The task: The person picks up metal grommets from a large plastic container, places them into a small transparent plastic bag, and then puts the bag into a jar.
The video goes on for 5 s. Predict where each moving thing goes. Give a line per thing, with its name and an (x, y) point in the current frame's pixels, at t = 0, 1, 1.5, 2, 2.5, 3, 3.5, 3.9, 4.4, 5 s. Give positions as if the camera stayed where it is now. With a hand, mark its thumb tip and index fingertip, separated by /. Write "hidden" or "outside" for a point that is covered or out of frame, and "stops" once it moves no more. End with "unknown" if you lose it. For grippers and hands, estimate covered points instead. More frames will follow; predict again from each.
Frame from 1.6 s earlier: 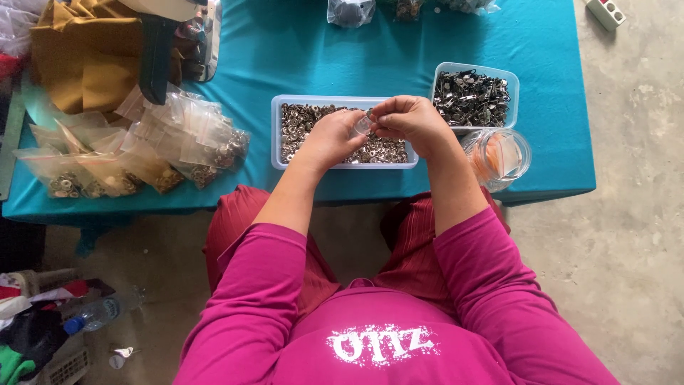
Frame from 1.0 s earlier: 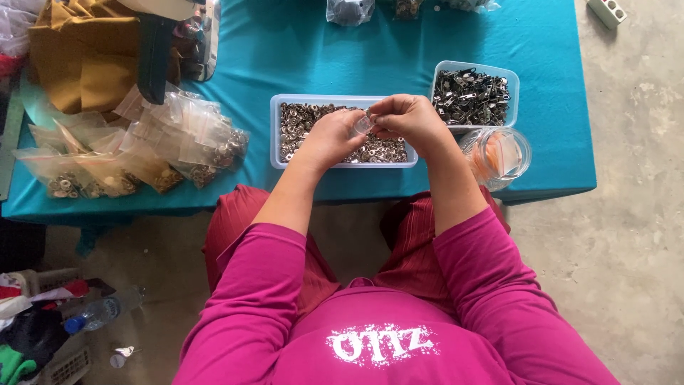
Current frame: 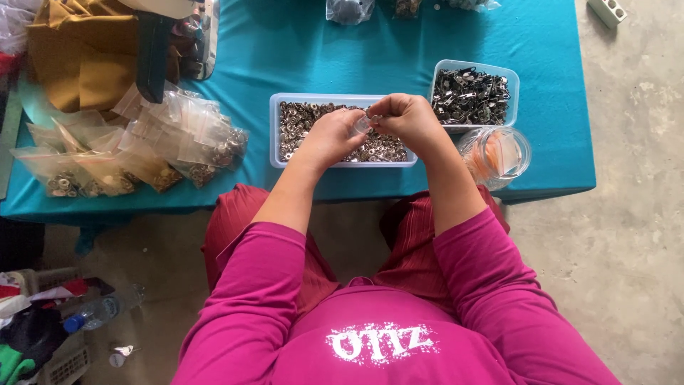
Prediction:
small clear plastic bag: (361, 126) (363, 126) (362, 124) (360, 122) (357, 125) (372, 115) (370, 123) (354, 126) (229, 112) (244, 129)
left hand: (367, 136)/(368, 118) (367, 137)/(368, 118) (370, 135)/(370, 114) (369, 132)/(368, 120) (364, 126)/(372, 108) (382, 142)/(381, 100) (372, 144)/(379, 129) (355, 122)/(361, 116) (224, 113)/(227, 101) (225, 119)/(230, 113)
right hand: (377, 123)/(369, 109) (386, 117)/(370, 104) (381, 114)/(364, 97) (377, 97)/(367, 73) (378, 127)/(365, 115) (382, 112)/(386, 107) (378, 104)/(380, 99) (370, 108)/(371, 98) (402, 130)/(399, 115) (480, 153)/(481, 142)

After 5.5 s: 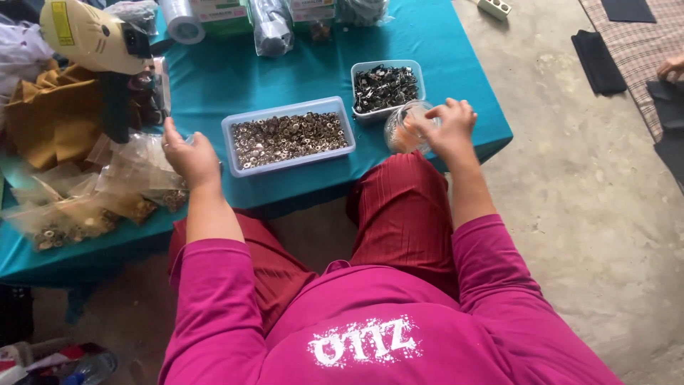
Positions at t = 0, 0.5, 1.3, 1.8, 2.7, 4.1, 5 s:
small clear plastic bag: hidden hidden (299, 122) (293, 108) (294, 130) (262, 100) (269, 114)
left hand: (195, 139)/(168, 119) (232, 120)/(218, 97) (297, 116)/(304, 113) (290, 103)/(291, 105) (300, 110)/(311, 112) (282, 110)/(264, 81) (281, 121)/(270, 96)
right hand: (414, 122)/(429, 117) (432, 110)/(436, 113) (306, 108)/(304, 104) (303, 106)/(296, 94) (303, 129)/(293, 132) (308, 156)/(305, 138) (305, 119)/(300, 112)

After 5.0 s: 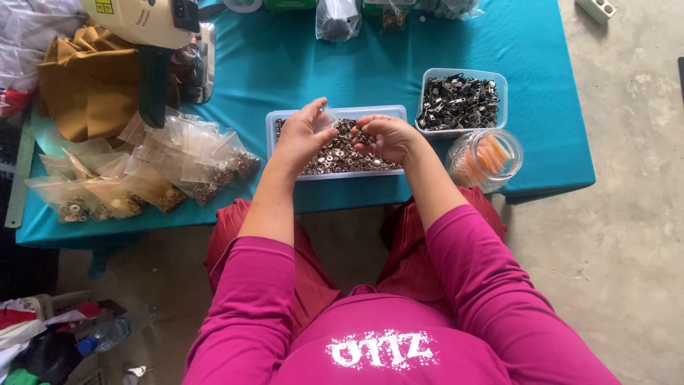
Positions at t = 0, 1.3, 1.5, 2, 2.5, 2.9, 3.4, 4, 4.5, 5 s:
small clear plastic bag: (324, 122) (344, 134) stops
left hand: (336, 132)/(328, 100) (352, 148)/(355, 122) stops

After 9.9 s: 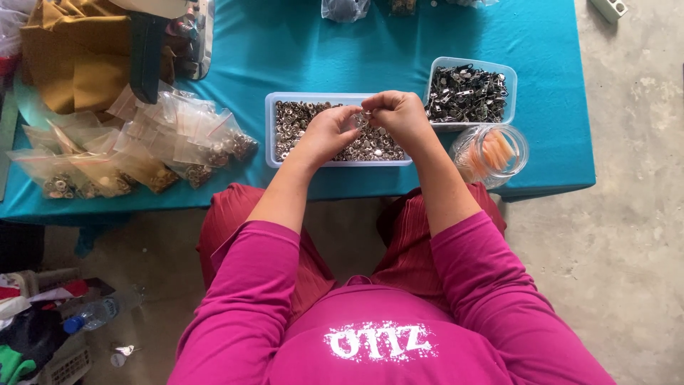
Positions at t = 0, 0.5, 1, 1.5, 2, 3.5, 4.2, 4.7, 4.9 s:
small clear plastic bag: (354, 121) (354, 121) (356, 121) (354, 120) (345, 113) (339, 108) (352, 118) stops
left hand: (357, 135)/(363, 112) (358, 135)/(364, 113) (357, 134)/(364, 111) (357, 132)/(363, 110) (356, 122)/(359, 96) (348, 117)/(347, 89) (354, 130)/(358, 105) (356, 133)/(363, 108) (358, 133)/(364, 108)

